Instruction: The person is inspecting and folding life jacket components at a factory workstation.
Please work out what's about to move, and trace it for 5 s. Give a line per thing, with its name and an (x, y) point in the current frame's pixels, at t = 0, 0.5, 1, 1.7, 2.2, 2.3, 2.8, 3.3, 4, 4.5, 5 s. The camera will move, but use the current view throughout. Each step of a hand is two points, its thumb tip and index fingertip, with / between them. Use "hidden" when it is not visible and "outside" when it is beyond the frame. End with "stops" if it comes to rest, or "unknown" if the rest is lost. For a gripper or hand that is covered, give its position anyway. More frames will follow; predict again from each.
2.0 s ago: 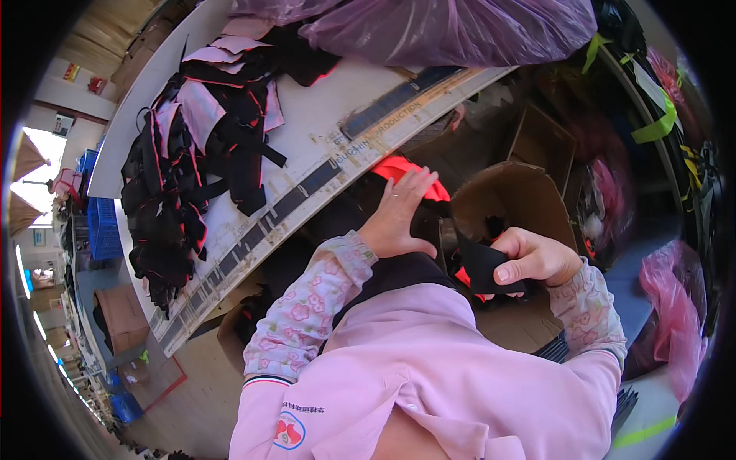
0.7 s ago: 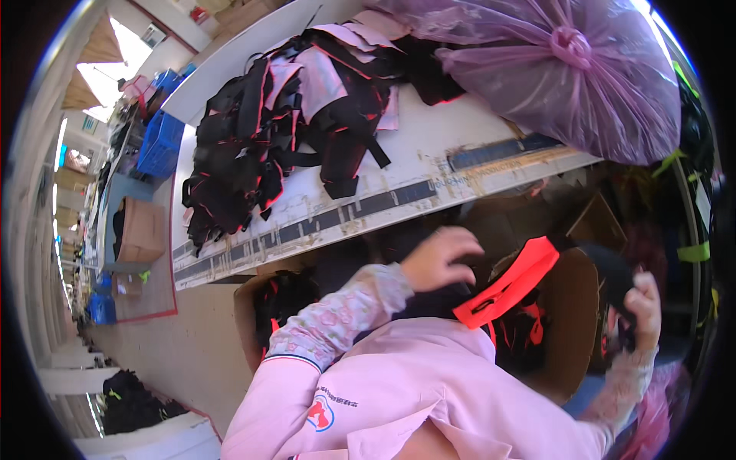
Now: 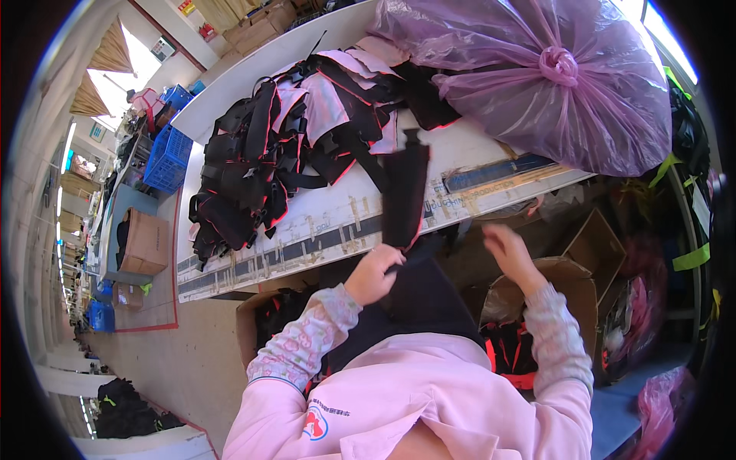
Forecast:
black and neon red padded strap: (404, 193) (402, 209) (405, 203) (404, 199) (408, 188) (415, 184) (403, 203) (409, 217) (411, 197) (418, 235) (422, 223)
left hand: (393, 272)/(399, 266) (344, 160)/(342, 151) (429, 253)/(423, 232) (426, 242)/(416, 230) (413, 229)/(403, 216) (411, 231)/(402, 217) (395, 219)/(411, 213) (398, 221)/(403, 210) (380, 222)/(400, 218) (368, 230)/(405, 233) (386, 231)/(411, 205)
right hand: (490, 244)/(488, 230) (441, 207)/(441, 187) (446, 207)/(450, 203) (443, 219)/(443, 216) (433, 208)/(431, 202) (436, 208)/(433, 203) (437, 199)/(435, 195) (430, 208)/(424, 218) (448, 218)/(454, 218) (469, 214)/(452, 222) (460, 202)/(453, 210)

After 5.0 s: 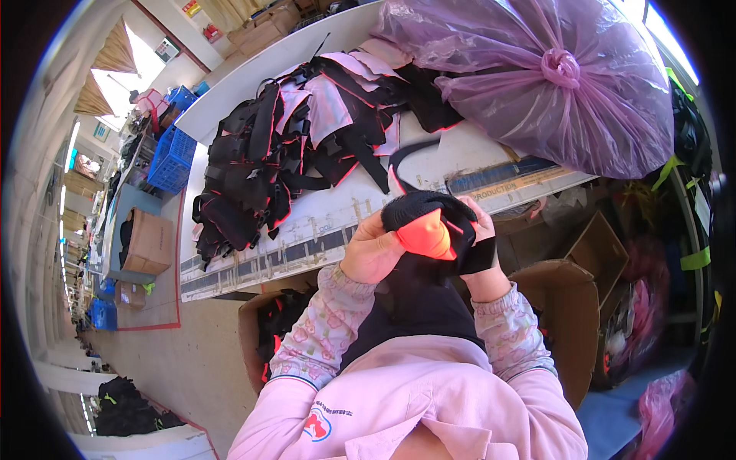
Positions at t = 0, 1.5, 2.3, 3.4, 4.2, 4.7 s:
black and neon red padded strap: (425, 224) (419, 228) (388, 191) (390, 208) (523, 347) hidden
left hand: (390, 231)/(416, 206) (420, 223)/(417, 230) (385, 128)/(370, 139) (384, 168)/(377, 179) (369, 139)/(349, 128) (344, 145)/(337, 122)
right hand: (464, 203)/(457, 212) (431, 256)/(436, 224) (420, 270)/(426, 285) (399, 279)/(415, 290) (526, 390)/(533, 381) (506, 313)/(509, 304)

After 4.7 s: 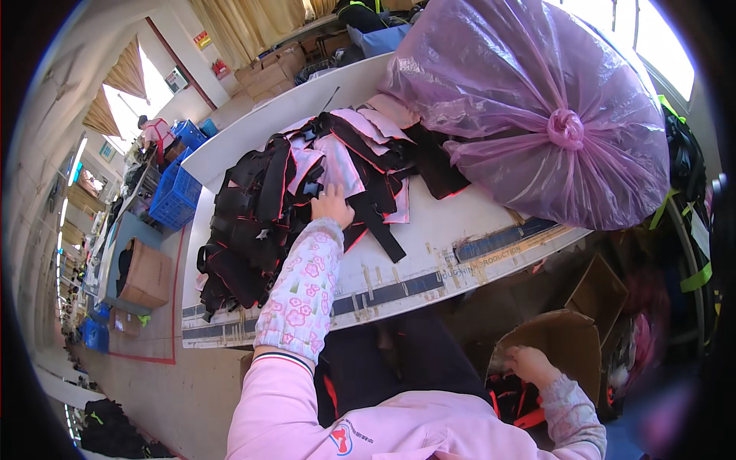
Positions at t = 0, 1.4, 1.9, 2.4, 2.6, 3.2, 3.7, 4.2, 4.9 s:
black and neon red padded strap: (339, 167) (372, 284) (387, 284) (409, 303) (397, 304) (419, 295) (418, 303) (426, 285) (417, 292)
left hand: (346, 209)/(339, 184) (415, 324)/(406, 294) (393, 300)/(387, 287) (406, 292)/(420, 283) (394, 296)/(400, 286) (406, 309)/(411, 296) (387, 306)/(405, 285) (397, 286)/(386, 289) (428, 281)/(419, 280)
right hand: (508, 366)/(511, 356) (424, 304)/(417, 291) (416, 278)/(415, 276) (447, 275)/(447, 272) (433, 283)/(430, 276) (450, 288)/(451, 288) (454, 278)/(447, 283) (434, 301)/(441, 284) (415, 316)/(438, 283)

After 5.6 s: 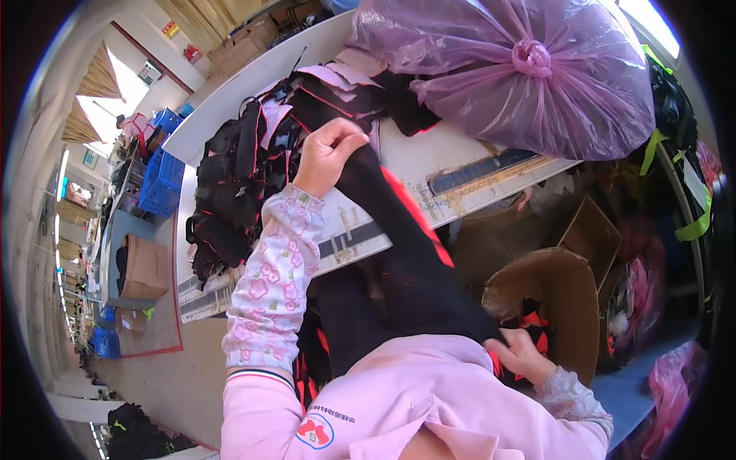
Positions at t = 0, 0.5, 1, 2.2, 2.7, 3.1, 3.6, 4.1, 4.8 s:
black and neon red padded strap: (408, 230) (519, 328) hidden hidden hidden hidden hidden hidden hidden
black and neon red padded strap: (341, 145) (341, 147) (351, 209) (377, 200) (378, 203) (375, 201) (375, 203) (389, 203) (414, 205)
left hand: (351, 128)/(346, 133) (368, 172)/(362, 185) (389, 259)/(388, 255) (397, 243)/(391, 241) (403, 251)/(396, 233) (399, 238)/(391, 231) (394, 252)/(390, 229) (408, 231)/(399, 224) (400, 216)/(412, 204)
right hand: (490, 352)/(492, 354) (499, 338)/(501, 333) (395, 246)/(395, 236) (407, 246)/(410, 237) (408, 225)/(416, 225) (404, 251)/(402, 229) (404, 239)/(406, 233) (424, 215)/(423, 210) (449, 197)/(444, 186)

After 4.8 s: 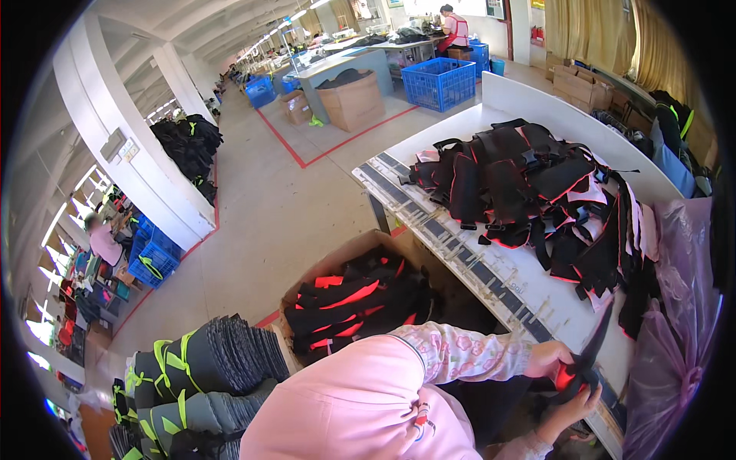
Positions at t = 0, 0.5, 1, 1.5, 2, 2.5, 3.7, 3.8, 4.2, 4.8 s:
black and neon red padded strap: (578, 368) (585, 383) (593, 374) (592, 385) (595, 367) (598, 379) outside outside hidden hidden
black and neon red padded strap: (600, 259) (600, 259) (600, 259) (600, 259) (600, 259) (600, 259) (600, 259) (600, 259) (608, 275) (577, 329)
left hand: (570, 363)/(581, 367) (576, 363)/(579, 363) (571, 359)/(579, 369) (566, 359)/(570, 364) (580, 340)/(588, 348) (577, 345)/(579, 352) (586, 264)/(581, 246) (577, 268)/(575, 244) (587, 275)/(580, 274) (535, 366)/(555, 344)
right hand: (586, 388)/(591, 380) (599, 390)/(596, 375) (594, 392)/(584, 394) (602, 403)/(595, 396) (603, 393)/(596, 378) (562, 377)/(589, 373) outside outside (529, 432)/(536, 427) (541, 375)/(555, 362)

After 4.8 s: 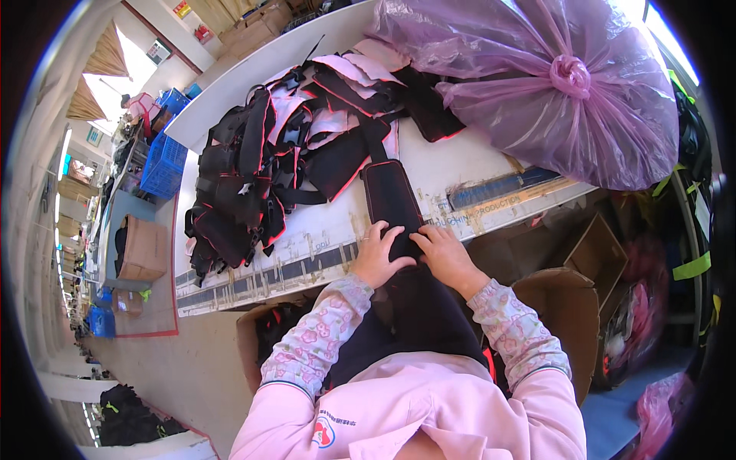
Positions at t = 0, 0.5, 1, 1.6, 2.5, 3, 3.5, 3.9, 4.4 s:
black and neon red padded strap: (393, 204) (393, 205) (397, 204) (428, 216) (504, 235) (492, 240) (491, 251) (438, 238) (430, 253)
left hand: (411, 261)/(400, 229) (404, 248)/(398, 240) (396, 243)/(391, 236) (380, 237)/(386, 224) (377, 222)/(394, 212) (355, 222)/(390, 217) (389, 222)/(412, 225) (403, 228)/(395, 217) (419, 234)/(415, 241)
right hand: (425, 258)/(418, 239) (417, 260)/(421, 249) (406, 241)/(413, 231) (418, 224)/(417, 221) (443, 213)/(441, 208) (439, 231)/(445, 231) (472, 237)/(459, 230) (420, 256)/(436, 233) (409, 272)/(438, 236)

